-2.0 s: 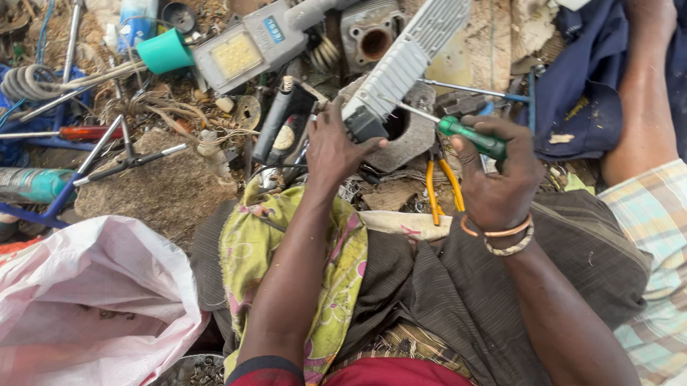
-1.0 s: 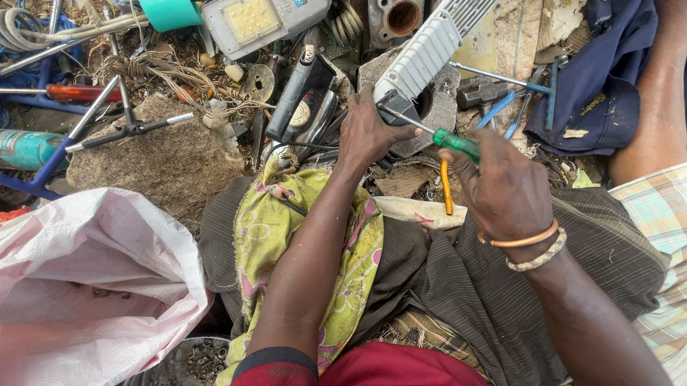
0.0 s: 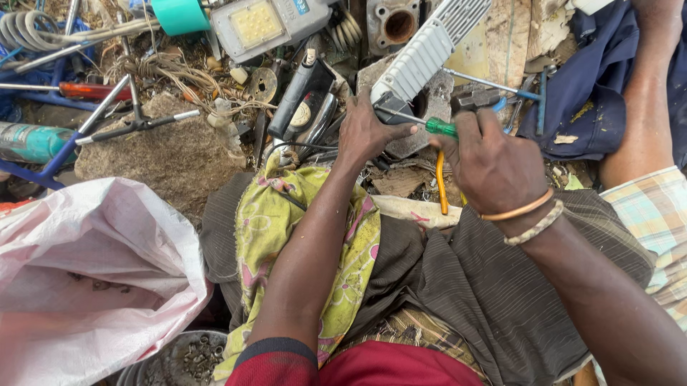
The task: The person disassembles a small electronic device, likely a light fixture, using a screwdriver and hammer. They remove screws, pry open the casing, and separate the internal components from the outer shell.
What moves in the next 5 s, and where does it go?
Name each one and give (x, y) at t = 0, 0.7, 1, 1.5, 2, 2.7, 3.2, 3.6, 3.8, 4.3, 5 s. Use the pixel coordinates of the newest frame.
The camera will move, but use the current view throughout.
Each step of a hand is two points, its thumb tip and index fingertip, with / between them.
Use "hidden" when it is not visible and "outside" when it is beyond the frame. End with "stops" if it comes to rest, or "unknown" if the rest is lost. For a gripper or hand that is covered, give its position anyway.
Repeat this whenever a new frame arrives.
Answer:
green-handled screwdriver: (433, 125) (425, 121) (430, 128) (424, 128) (424, 125) (419, 115) (413, 105) (547, 90) (590, 109) (584, 128) (466, 122)
small black box module: (393, 109) (392, 108) (392, 109) (391, 107) (390, 108) (387, 104) (387, 106) (387, 117) (382, 122) (380, 132) (391, 137)
left hand: (416, 134)/(369, 88) (417, 131)/(363, 82) (414, 134)/(367, 85) (413, 130)/(367, 79) (413, 130)/(368, 81) (410, 126)/(369, 85) (414, 125)/(370, 84) (353, 107)/(365, 88) (356, 109)/(367, 101) (353, 104)/(361, 102) (348, 117)/(359, 92)
right hand: (442, 143)/(466, 133) (434, 132)/(431, 117) (434, 138)/(454, 127) (435, 141)/(423, 128) (426, 139)/(438, 122) (424, 131)/(446, 112) (422, 116)/(430, 105) (564, 122)/(544, 109) (571, 141)/(558, 114) (564, 116)/(555, 122) (429, 132)/(450, 137)

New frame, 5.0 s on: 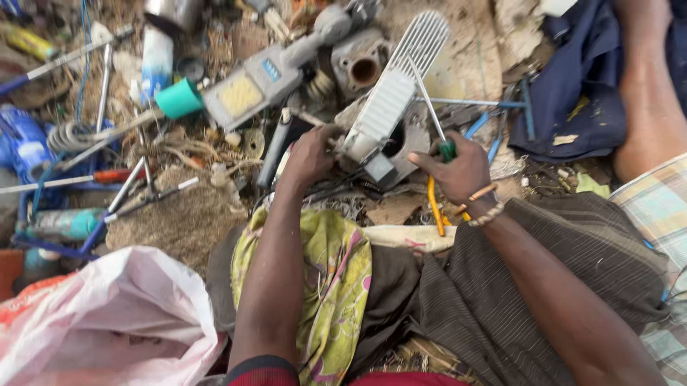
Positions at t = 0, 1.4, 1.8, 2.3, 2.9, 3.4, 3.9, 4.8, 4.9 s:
green-handled screwdriver: (444, 145) (419, 167) (415, 170) (416, 177) (437, 158) (467, 170) (516, 183) (379, 195) (386, 198)
small black box module: (379, 168) (414, 167) (410, 168) (408, 170) (414, 158) (428, 150) (446, 152) (349, 165) (354, 167)
black power cable: (286, 188) (286, 188) (286, 188) (286, 188) (332, 181) (282, 180) (281, 162) (213, 157) (214, 162)
left hand: (335, 158)/(341, 133) (393, 176)/(400, 151) (382, 177)/(399, 163) (381, 177)/(395, 160) (323, 159)/(318, 148) (115, 327)/(97, 330) (398, 140)/(408, 144) (325, 157)/(325, 141) (338, 165)/(330, 142)
right hand: (409, 159)/(435, 160) (400, 177)/(425, 162) (395, 184)/(423, 167) (392, 189)/(421, 171) (403, 173)/(432, 159) (413, 169)/(451, 161) (433, 175)/(479, 166) (394, 205)/(408, 189) (429, 161)/(446, 148)

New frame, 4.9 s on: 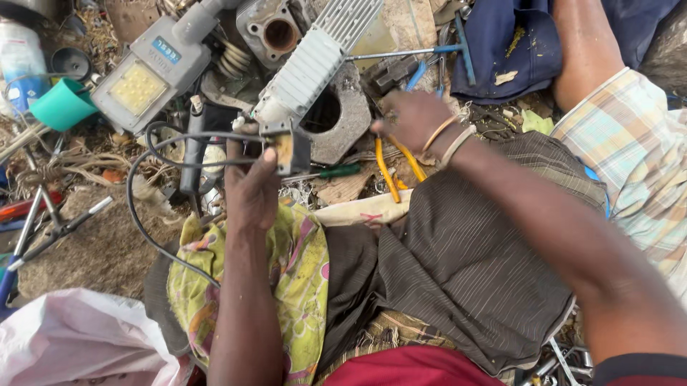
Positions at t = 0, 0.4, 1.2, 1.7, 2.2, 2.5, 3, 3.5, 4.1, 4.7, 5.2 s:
small black box module: (288, 150) (300, 150) (292, 138) (309, 140) (312, 139) (320, 137) (313, 137) (316, 151) (309, 156) (315, 150) (315, 150)
black power cable: (133, 172) (134, 170) (122, 172) (104, 209) (191, 234) (220, 203) (196, 213) (157, 179) (132, 157) (174, 165) (160, 162)
blue-handled metal snips: (427, 73) (419, 78) (574, 91) (408, 152) (360, 143) (353, 142) (349, 136) (349, 158) (355, 163) (340, 178) (355, 146)
left hand: (269, 152)/(256, 126) (298, 156)/(270, 121) (294, 156)/(257, 106) (324, 191)/(283, 114) (339, 169)/(285, 114) (343, 168)/(292, 111) (339, 163)/(274, 115) (287, 145)/(309, 139) (266, 139)/(293, 142) (256, 134)/(287, 135) (269, 117)/(280, 132)
right hand: (371, 127)/(388, 108) (395, 99)/(417, 65) (543, 165)/(544, 70) (418, 193)/(430, 126) (437, 176)/(417, 108) (436, 184)/(412, 114) (415, 166)/(393, 109) (396, 182)/(380, 136) (400, 183)/(398, 139) (385, 191)/(372, 145) (391, 153)/(378, 114)

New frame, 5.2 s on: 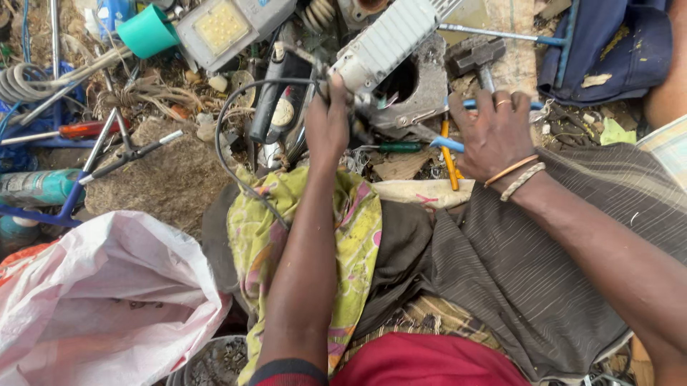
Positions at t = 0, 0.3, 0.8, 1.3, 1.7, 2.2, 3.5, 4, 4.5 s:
small black box module: (363, 123) (363, 123) (363, 123) (363, 123) (363, 123) (363, 123) (474, 105) (440, 217) hidden
black power cable: (225, 107) (226, 113) (231, 110) (229, 104) (230, 104) (232, 107) (267, 255) (342, 270) (361, 236)
blue-handled metal snips: (424, 123) (418, 130) (428, 122) (420, 122) (412, 121) (465, 100) hidden hidden hidden
left hand: (343, 79)/(346, 97) (357, 122)/(339, 125) (363, 102)/(351, 111) (383, 99)/(371, 108) (370, 95)/(359, 97) (335, 94)/(325, 97) (300, 313)/(302, 294) outside (358, 384)/(367, 369)
right hand: (458, 138)/(455, 94) (463, 167)/(464, 109) (477, 147)/(476, 93) (460, 126)/(449, 84) (468, 135)/(460, 94) (496, 130)/(503, 77) (502, 69)/(504, 50) (409, 103)/(412, 64) outside

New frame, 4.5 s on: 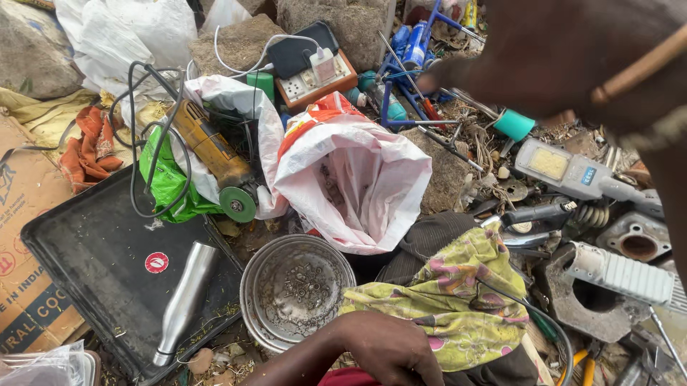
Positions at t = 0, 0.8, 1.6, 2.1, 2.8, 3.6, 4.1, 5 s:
black power cable: (558, 332) outside outside outside outside outside outside (447, 246)
left hand: outside outside outside outside outside outside outside (470, 245)/(469, 224)
right hand: (437, 79)/outside outside outside outside outside outside outside outside

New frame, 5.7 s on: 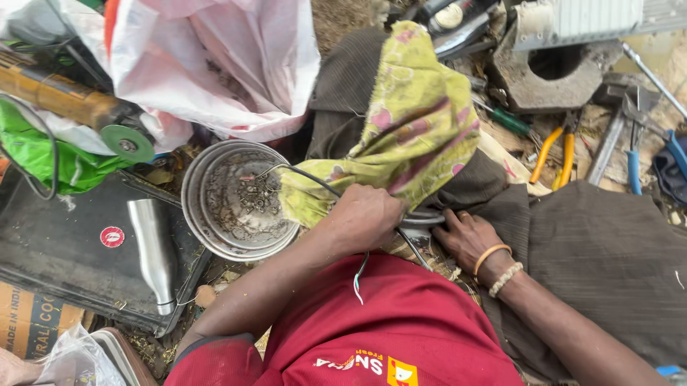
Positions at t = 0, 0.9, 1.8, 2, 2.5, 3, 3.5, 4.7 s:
black power cable: (360, 209) (413, 150) outside (27, 96) outside outside (43, 263) hidden
yellow angle grinder: (70, 107) (70, 107) (70, 107) (92, 108) (98, 112) (4, 271) (62, 256) (75, 233)
left hand: (386, 220)/(390, 211) (427, 211)/(414, 166) outside (57, 78)/(23, 101) (68, 76)/(7, 98) (40, 254)/outside (88, 240)/(22, 269) outside
right hand: (452, 240)/(441, 229) (468, 190)/(476, 170) (490, 167)/(496, 161) (464, 162)/(471, 156) (464, 156)/(471, 149) (521, 143)/(528, 138) (532, 139)/(543, 147) (517, 126)/(529, 131)

